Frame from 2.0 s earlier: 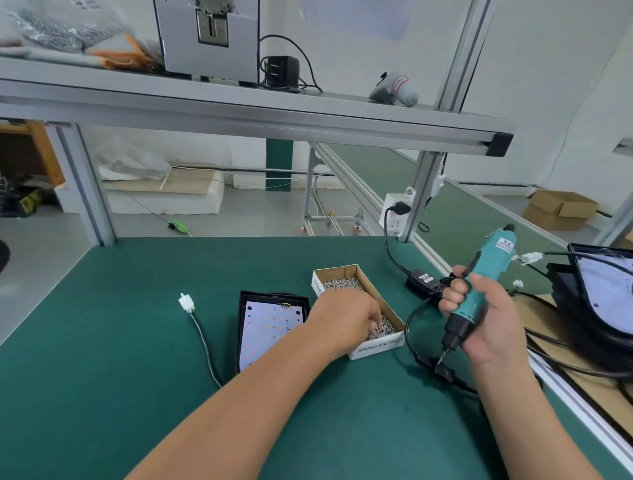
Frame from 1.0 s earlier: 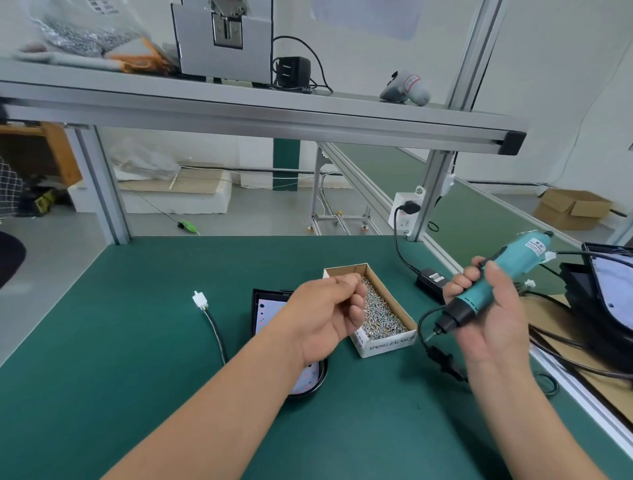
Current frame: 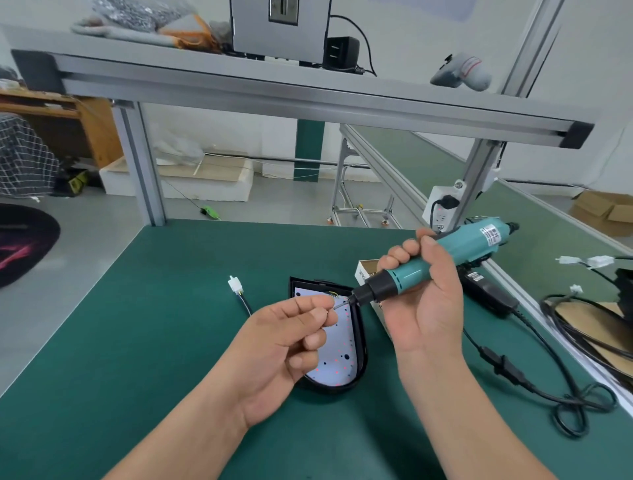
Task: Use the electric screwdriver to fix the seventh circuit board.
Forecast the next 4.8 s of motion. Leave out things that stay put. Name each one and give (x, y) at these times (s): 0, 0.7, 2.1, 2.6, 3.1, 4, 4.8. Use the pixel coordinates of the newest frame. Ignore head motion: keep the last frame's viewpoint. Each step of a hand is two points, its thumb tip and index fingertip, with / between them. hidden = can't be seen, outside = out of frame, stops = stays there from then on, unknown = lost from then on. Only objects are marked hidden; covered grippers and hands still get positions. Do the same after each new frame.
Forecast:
teal electric screwdriver: (435, 260) (433, 262) (420, 274) (421, 274) (401, 279) (386, 272) (433, 270)
black lamp housing with LED board and cable: (332, 337) (332, 337) (332, 337) (332, 337) (323, 341) (320, 339) (326, 338)
small silver screw: (332, 310) (335, 317) (331, 320) (333, 335) (329, 358) (322, 366) hidden
left hand: (326, 321)/(336, 312) (327, 328)/(332, 322) (318, 309)/(334, 309) (293, 295)/(282, 300) (299, 336)/(267, 335) (296, 332)/(270, 334) (257, 309)/(271, 296)
right hand: (413, 240)/(416, 233) (408, 243)/(413, 236) (405, 247)/(405, 249) (396, 253)/(401, 252) (372, 271)/(377, 262) (343, 282)/(351, 276) (408, 252)/(414, 248)

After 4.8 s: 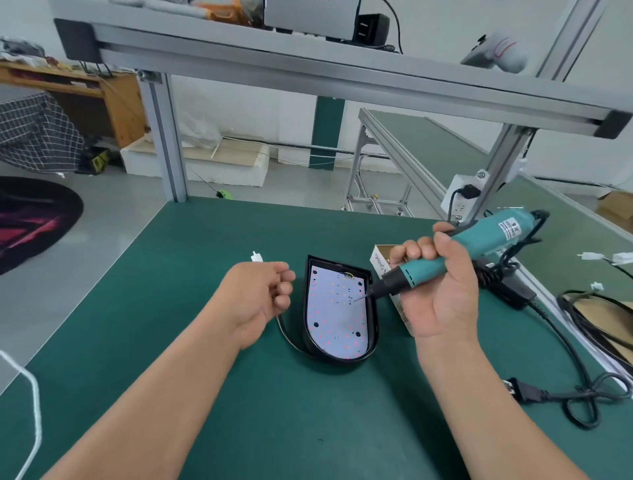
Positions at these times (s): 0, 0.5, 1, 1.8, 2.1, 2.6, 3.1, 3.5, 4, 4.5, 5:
teal electric screwdriver: (453, 252) (457, 253) (470, 249) (468, 248) (467, 248) (468, 248) (468, 242) (454, 250) (450, 251) (461, 252) (474, 254)
small silver screw: hidden hidden hidden (350, 294) (349, 294) (349, 296) (347, 297) (350, 293) (350, 295) (352, 288) (370, 282)
left hand: (275, 283)/(290, 272) (308, 262)/(310, 268) (333, 289)/(344, 286) (346, 309)/(353, 299) (344, 303)/(349, 297) (345, 305)/(348, 299) (338, 302)/(340, 296) (340, 298)/(345, 291) (343, 301)/(346, 292) (347, 292)/(342, 290) (329, 297)/(285, 302)
right hand: (428, 234)/(435, 230) (431, 235)/(437, 230) (452, 224)/(456, 222) (449, 224)/(454, 220) (446, 226)/(450, 219) (444, 226)/(450, 219) (429, 225)/(437, 217) (438, 227)/(436, 228) (429, 226)/(433, 230) (446, 225)/(448, 231) (450, 231)/(459, 235)

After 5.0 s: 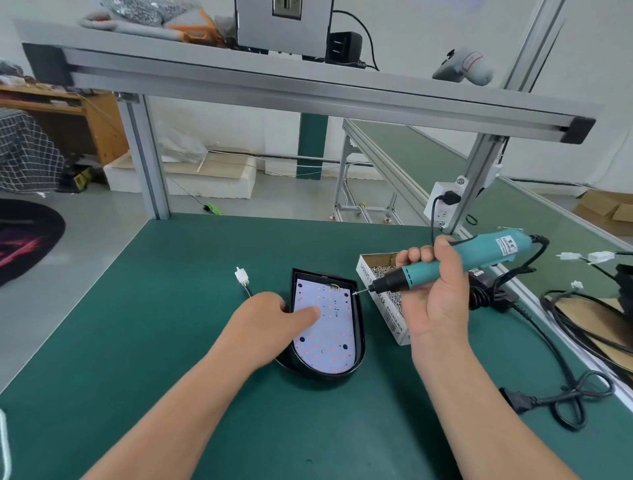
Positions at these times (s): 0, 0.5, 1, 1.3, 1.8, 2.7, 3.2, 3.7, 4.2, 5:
teal electric screwdriver: (454, 260) (432, 259) (425, 257) (419, 252) (385, 237) (420, 258) (437, 253) stops
black lamp housing with LED board and cable: (326, 325) (317, 332) stops
small silver screw: (355, 293) (343, 304) (342, 306) (340, 307) hidden hidden hidden hidden hidden hidden
left hand: (314, 310)/(270, 317) (294, 331)/(274, 329) (295, 331)/(282, 330) (294, 331)/(279, 329) (293, 333)/(277, 329) (264, 291)/(276, 281) (304, 290)/(315, 289) (313, 308)/(317, 303) (312, 312)/(322, 303) (319, 316)/(324, 306)
right hand: (430, 238)/(438, 242) (403, 243)/(411, 244) (396, 244)/(404, 243) (386, 244)/(394, 240) (350, 246)/(356, 235) (397, 243)/(399, 236) (417, 233)/(417, 228) (417, 228)/(415, 224) (415, 231)/(416, 226) (410, 232)/(412, 225)

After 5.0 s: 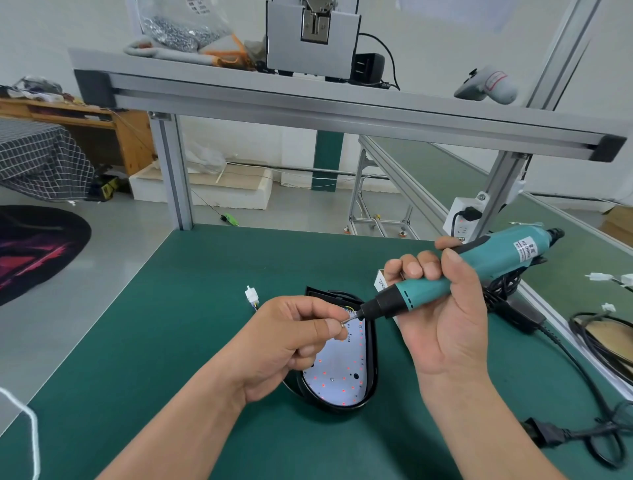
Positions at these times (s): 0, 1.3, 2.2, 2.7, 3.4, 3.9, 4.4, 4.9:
teal electric screwdriver: (459, 271) (448, 277) (419, 267) (402, 267) (397, 259) (383, 261) (413, 256) (494, 295)
black lamp housing with LED board and cable: (339, 351) (339, 351) (345, 363) (346, 362) (347, 362) (345, 363) stops
small silver screw: (344, 323) (345, 322) (330, 314) (321, 321) (319, 322) hidden hidden hidden
left hand: (341, 333)/(346, 323) (334, 323)/(344, 317) (320, 357)/(304, 347) (321, 356)/(305, 345) (320, 355)/(307, 346) (319, 355)/(304, 346) (319, 357)/(309, 351) (318, 340)/(301, 341)
right hand: (435, 251)/(436, 244) (430, 254)/(430, 255) (395, 249)/(401, 250) (377, 253)/(383, 252) (363, 256)/(372, 249) (341, 273)/(348, 259) (380, 249)/(379, 239) (475, 278)/(472, 280)

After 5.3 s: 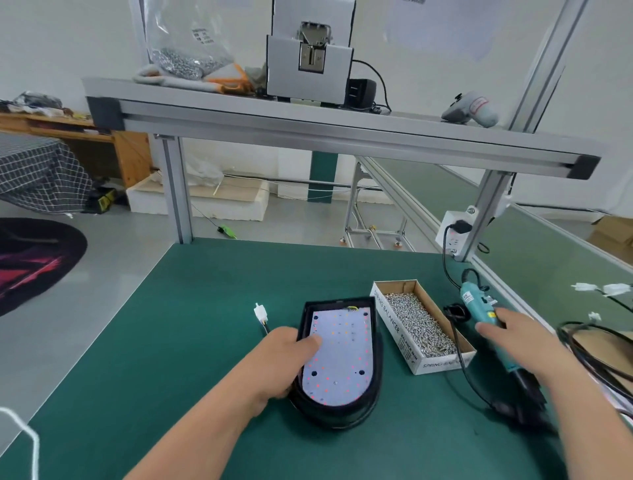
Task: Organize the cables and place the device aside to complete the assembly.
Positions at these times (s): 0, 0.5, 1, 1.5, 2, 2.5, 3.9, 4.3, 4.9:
black lamp housing with LED board and cable: (338, 360) (320, 311) (331, 325) (353, 359) (337, 365) (335, 367) (345, 374) stops
left hand: (314, 337)/(297, 349) (320, 332)/(341, 334) (349, 353)/(359, 357) (333, 349)/(344, 345) (324, 329)/(330, 335) (297, 314)/(302, 318) (324, 320)/(322, 320) (317, 320)/(311, 335) (333, 318)/(327, 295)
right hand: (477, 326)/(487, 333) (481, 331)/(493, 314) (364, 309)/(360, 292) (348, 293)/(351, 276) (347, 300)/(349, 274) (356, 306)/(339, 288) (339, 311)/(348, 319) (336, 312)/(345, 322) (345, 306)/(348, 313)

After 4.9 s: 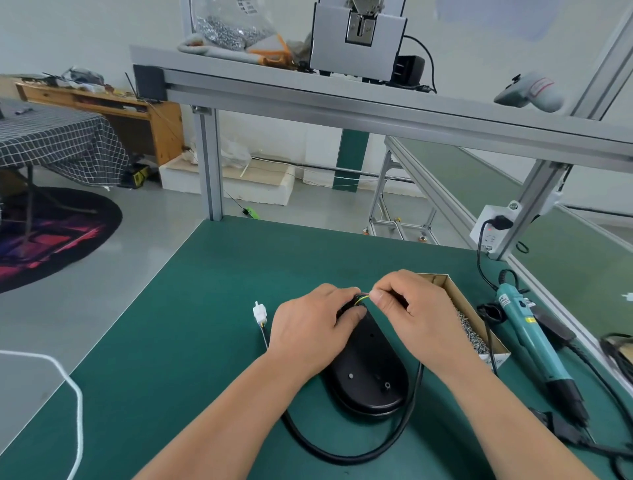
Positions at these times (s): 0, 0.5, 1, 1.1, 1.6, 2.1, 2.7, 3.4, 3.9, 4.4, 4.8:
black lamp housing with LED board and cable: (366, 360) (367, 359) (367, 356) (367, 356) (362, 354) (365, 358) (375, 354) (377, 350) stops
left hand: (361, 304)/(355, 282) (348, 305)/(347, 303) (342, 303)/(341, 306) (343, 302)/(339, 307) (319, 310)/(301, 321) (326, 317)/(304, 333) (342, 305)/(337, 316) (343, 297)/(336, 301) (352, 294)/(349, 319) (359, 301)/(353, 302) (357, 301)/(348, 310)
right hand: (374, 294)/(377, 302) (369, 294)/(372, 306) (373, 292)/(377, 306) (377, 289)/(381, 303) (371, 296)/(362, 276) (347, 313)/(340, 299) (368, 300)/(364, 295) (376, 304)/(371, 292) (377, 295)/(367, 287) (376, 294)/(366, 285) (372, 301)/(366, 294)

